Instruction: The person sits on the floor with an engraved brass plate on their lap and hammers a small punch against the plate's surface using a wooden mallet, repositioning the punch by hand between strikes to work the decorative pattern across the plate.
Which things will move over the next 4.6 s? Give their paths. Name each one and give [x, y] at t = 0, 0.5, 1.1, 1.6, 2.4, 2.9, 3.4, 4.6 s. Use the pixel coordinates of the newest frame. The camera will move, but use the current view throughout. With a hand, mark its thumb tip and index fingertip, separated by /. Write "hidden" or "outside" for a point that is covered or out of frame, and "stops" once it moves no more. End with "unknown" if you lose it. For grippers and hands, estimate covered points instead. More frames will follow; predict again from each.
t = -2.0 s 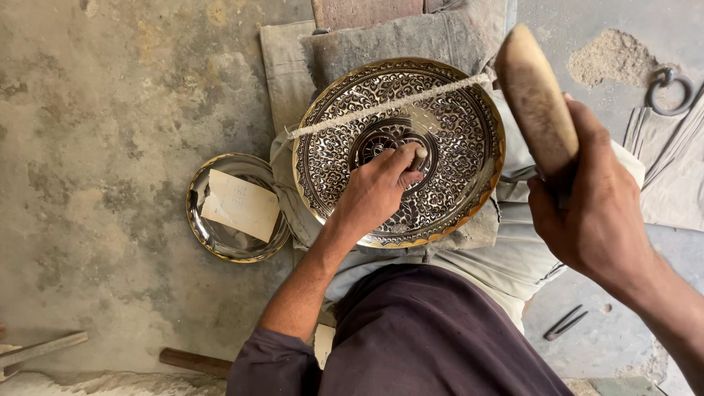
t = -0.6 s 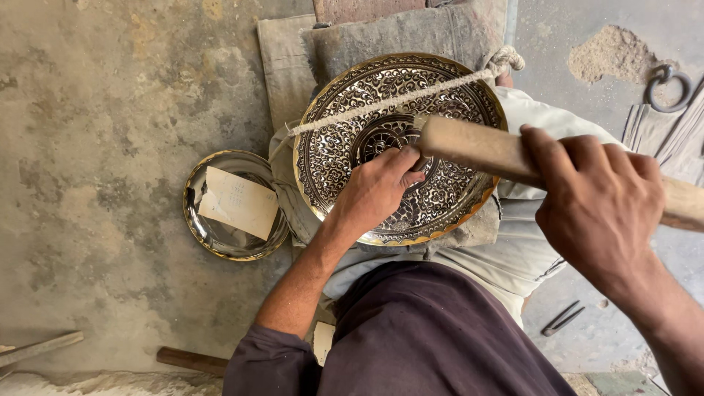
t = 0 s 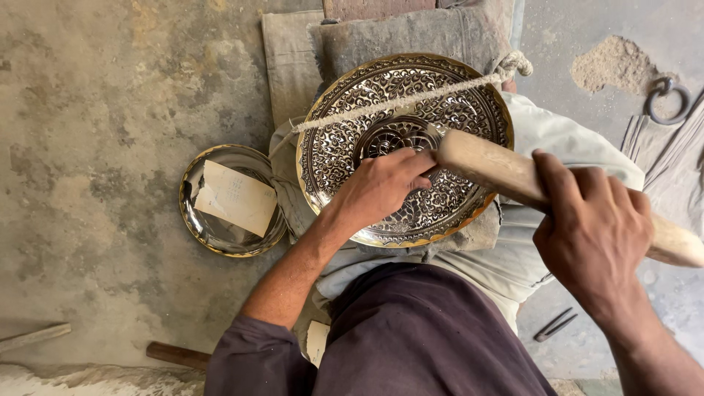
wooden mallet stick: [561, 196] [531, 214] [512, 174] [532, 179] [557, 262] [561, 283] [585, 266] [570, 75]
small metal punch: [432, 166] [453, 177] [389, 177] [340, 204] [261, 247] [288, 280] [323, 244] [275, 90]
left hand: [432, 180]/[439, 159] [430, 174]/[456, 170] [410, 183]/[398, 176] [393, 183]/[384, 175] [278, 249]/[267, 240] [308, 284]/[293, 269] [342, 246]/[327, 231] [286, 107]/[276, 85]
right hand: [559, 193]/[553, 148] [531, 227]/[550, 192] [527, 179]/[509, 133] [487, 175]/[465, 123] [536, 259]/[553, 249] [539, 280]/[564, 263] [563, 263]/[584, 250] [540, 105]/[522, 66]

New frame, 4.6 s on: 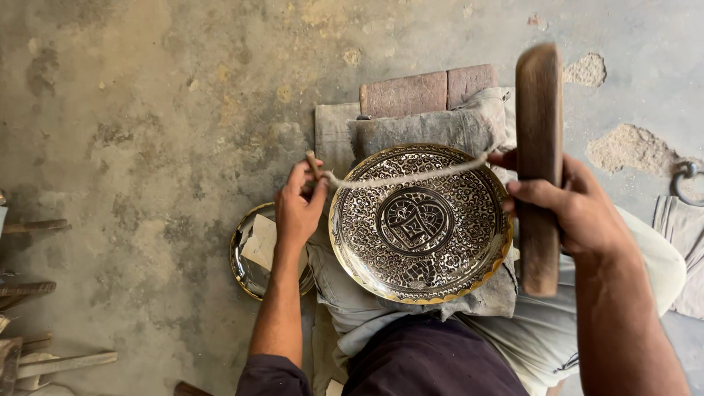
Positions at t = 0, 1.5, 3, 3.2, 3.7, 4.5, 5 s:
wooden mallet stick: [539, 171] [621, 191] [550, 153] [557, 157] [564, 171] stops
small metal punch: [315, 167] [425, 184] [436, 184] [434, 184] [432, 185] [427, 187] [425, 189]
left hand: [322, 180]/[316, 163] [434, 197]/[429, 171] [439, 201]/[435, 179] [437, 197]/[436, 176] [437, 199]/[432, 180] [434, 198]/[428, 177] [432, 195]/[425, 177]
right hand: [515, 191]/[504, 160] [585, 240]/[625, 198] [550, 177]/[561, 135] [558, 182]/[566, 134] [560, 173]/[554, 141] [556, 171]/[534, 142] [552, 168]/[541, 131]

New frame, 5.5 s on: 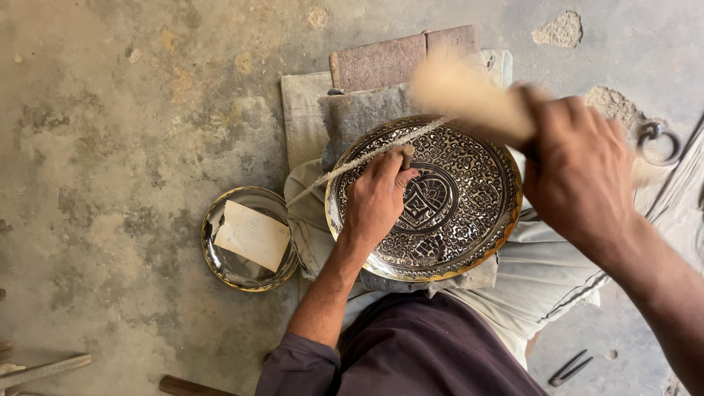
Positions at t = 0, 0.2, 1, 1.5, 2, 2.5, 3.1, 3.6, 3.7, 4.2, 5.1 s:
wooden mallet stick: [523, 119] [535, 98] [515, 98] [508, 100] [503, 94] [504, 88] [532, 117] [522, 111] [485, 98] [516, 111] [481, 95]
small metal punch: [407, 157] [405, 158] [399, 158] [397, 158] [395, 158] [393, 159] [391, 163] [387, 161] stops
left hand: [414, 170]/[406, 154] [413, 170]/[406, 153] [409, 168]/[400, 153] [409, 169]/[398, 153] [407, 169]/[396, 156] [405, 168]/[394, 158] [404, 170]/[391, 162] [401, 170]/[388, 157] [401, 170]/[388, 162] [400, 169]/[388, 158] [398, 171]/[385, 164]
right hand: [531, 144]/[533, 92] [526, 136]/[514, 91] [517, 137]/[518, 87] [513, 132]/[509, 82] [508, 127]/[500, 80] [501, 127]/[499, 80] [507, 120]/[487, 98] [497, 112]/[483, 91] [492, 119]/[478, 87] [496, 113]/[480, 77] [479, 113]/[470, 86]

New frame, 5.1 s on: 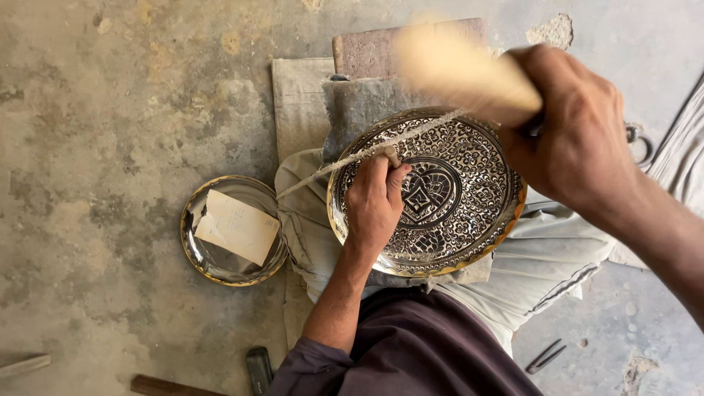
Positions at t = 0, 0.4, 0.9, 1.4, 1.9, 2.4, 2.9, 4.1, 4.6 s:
wooden mallet stick: [512, 90] [537, 99] [533, 96] [522, 95] [562, 125] [577, 242] [579, 261] [600, 122] [580, 88]
small metal punch: [393, 158] [393, 158] [390, 158] [390, 160] [380, 164] [332, 240] [325, 163] [431, 147] [429, 144]
large engraved brass plate: [426, 191] [426, 191] [426, 191] [426, 191] [426, 191] [426, 191] [419, 211] [421, 195] [421, 195]
left hand: [408, 165]/[395, 158] [409, 165]/[394, 162] [407, 165]/[393, 163] [407, 165]/[392, 168] [398, 167]/[385, 167] [343, 245]/[335, 244] [333, 176]/[318, 161] [438, 163]/[432, 141] [435, 165]/[429, 142]
right hand: [507, 109]/[502, 80] [508, 101]/[509, 71] [513, 99]/[516, 72] [509, 103]/[508, 73] [537, 121]/[536, 107] [544, 251]/[569, 239] [550, 259]/[558, 253] [594, 112]/[585, 89] [579, 135]/[609, 74]

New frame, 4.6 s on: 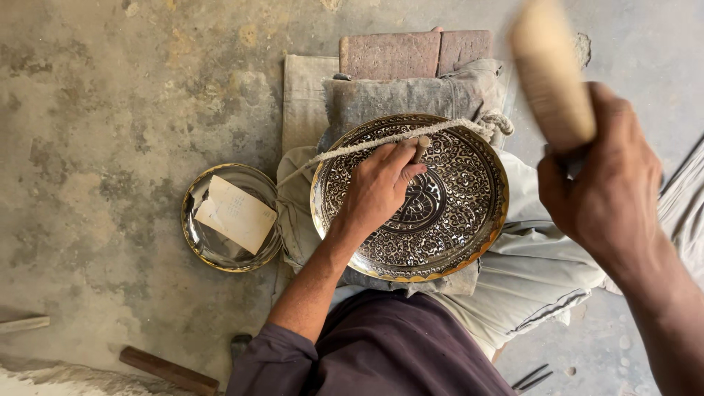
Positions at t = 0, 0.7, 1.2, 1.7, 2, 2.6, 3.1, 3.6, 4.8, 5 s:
wooden mallet stick: [563, 105] [555, 131] [558, 137] [553, 140] [549, 135] [536, 111] [546, 126] [555, 127] [525, 103] [543, 121]
small metal punch: [420, 148] [418, 150] [415, 154] [412, 156] [411, 154] [410, 152] [409, 152] [407, 155] [399, 152] [399, 154]
left hand: [425, 170]/[420, 146] [423, 168]/[419, 144] [423, 167]/[418, 146] [417, 164]/[414, 145] [419, 166]/[413, 149] [417, 164]/[411, 149] [416, 163]/[411, 146] [416, 164]/[409, 152] [411, 162]/[403, 152] [411, 163]/[402, 155]
right hand: [560, 152]/[590, 94] [570, 135]/[552, 94] [556, 129]/[543, 108] [557, 134]/[536, 114] [558, 133]/[536, 102] [549, 131]/[550, 84] [548, 114]/[531, 86] [541, 108]/[525, 93] [543, 130]/[536, 92] [541, 123]/[526, 106]

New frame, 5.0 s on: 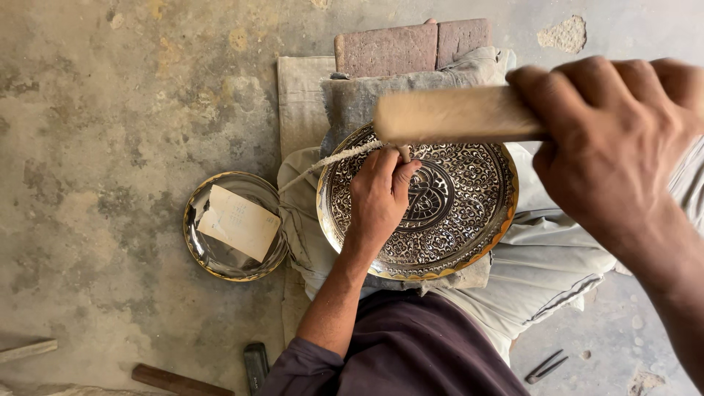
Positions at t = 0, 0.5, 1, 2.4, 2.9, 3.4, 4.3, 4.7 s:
wooden mallet stick: [556, 110] [556, 110] [555, 110] [533, 101] [548, 94] [529, 90] [529, 94] [509, 87]
small metal punch: [405, 153] [403, 155] [401, 155] [398, 161] [398, 156] [392, 155] stops
left hand: [418, 161]/[407, 153] [417, 162]/[405, 159] [413, 161]/[402, 161] [411, 162]/[401, 161] [413, 162]/[400, 164] stops
right hand: [553, 112]/[537, 96] [545, 98]/[525, 84] [528, 96]/[526, 82] [513, 99]/[510, 91] [519, 86]/[508, 71] [504, 97]/[506, 71] [508, 94]/[494, 78] [523, 97]/[498, 75]

